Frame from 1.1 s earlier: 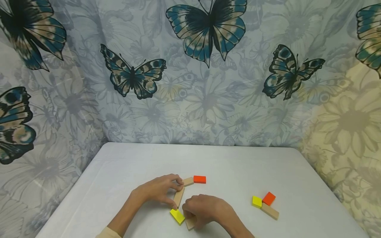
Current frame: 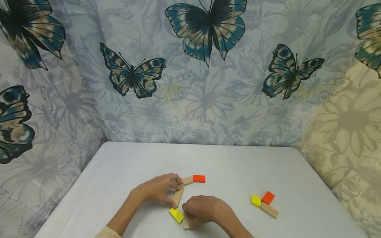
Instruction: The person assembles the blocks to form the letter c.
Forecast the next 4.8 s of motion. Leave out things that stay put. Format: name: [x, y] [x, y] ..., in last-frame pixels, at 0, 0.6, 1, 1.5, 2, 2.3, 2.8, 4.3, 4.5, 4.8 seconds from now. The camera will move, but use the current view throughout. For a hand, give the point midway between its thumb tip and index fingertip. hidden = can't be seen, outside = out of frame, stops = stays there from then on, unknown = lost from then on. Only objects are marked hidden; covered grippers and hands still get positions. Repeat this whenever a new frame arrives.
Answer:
narrow plain wooden block: [269, 210] [269, 210] [269, 210] [269, 210] [269, 210] [269, 210] [269, 210] [277, 208] [267, 201] [252, 190]
right hand: [197, 224] [197, 223] [200, 218] [219, 202] [238, 194] [251, 194] [277, 202] [287, 209] unknown

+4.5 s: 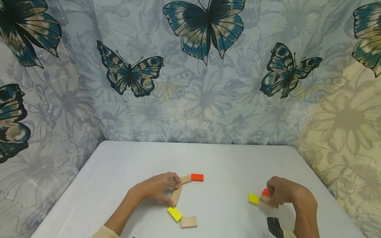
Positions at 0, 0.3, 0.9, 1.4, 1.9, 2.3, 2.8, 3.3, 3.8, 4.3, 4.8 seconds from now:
narrow plain wooden block: [263, 199] [249, 189] [229, 179] [216, 178] [214, 181] [212, 180] stops

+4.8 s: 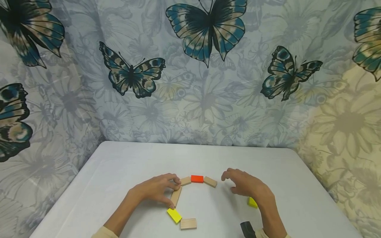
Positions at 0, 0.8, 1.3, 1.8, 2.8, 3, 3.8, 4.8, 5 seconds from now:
red rectangular block: [266, 199] [266, 199] [264, 197] [264, 196] [252, 190] [246, 191] [229, 201] [211, 215] [212, 215]
right hand: [233, 188] [263, 195] [271, 196] [272, 197] [255, 191] [251, 193] [236, 205] [217, 216] [219, 215]

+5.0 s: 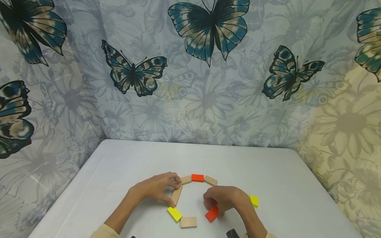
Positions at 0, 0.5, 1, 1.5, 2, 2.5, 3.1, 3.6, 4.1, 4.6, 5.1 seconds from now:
red rectangular block: [213, 214] [205, 216] stops
right hand: [219, 214] [211, 216] [209, 217] [210, 217] [209, 217] [214, 212] [230, 201] [244, 195] [252, 196] [255, 199] [256, 198]

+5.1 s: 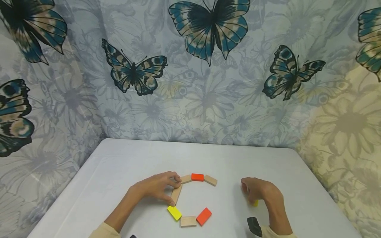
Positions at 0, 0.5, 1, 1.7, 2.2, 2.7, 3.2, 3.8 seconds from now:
small yellow square block: [254, 202] [249, 196] [239, 193] [228, 194] [220, 195] [213, 203] [211, 206] hidden
right hand: [256, 198] [252, 195] [244, 195] [232, 196] [225, 199] [218, 207] [214, 210] unknown

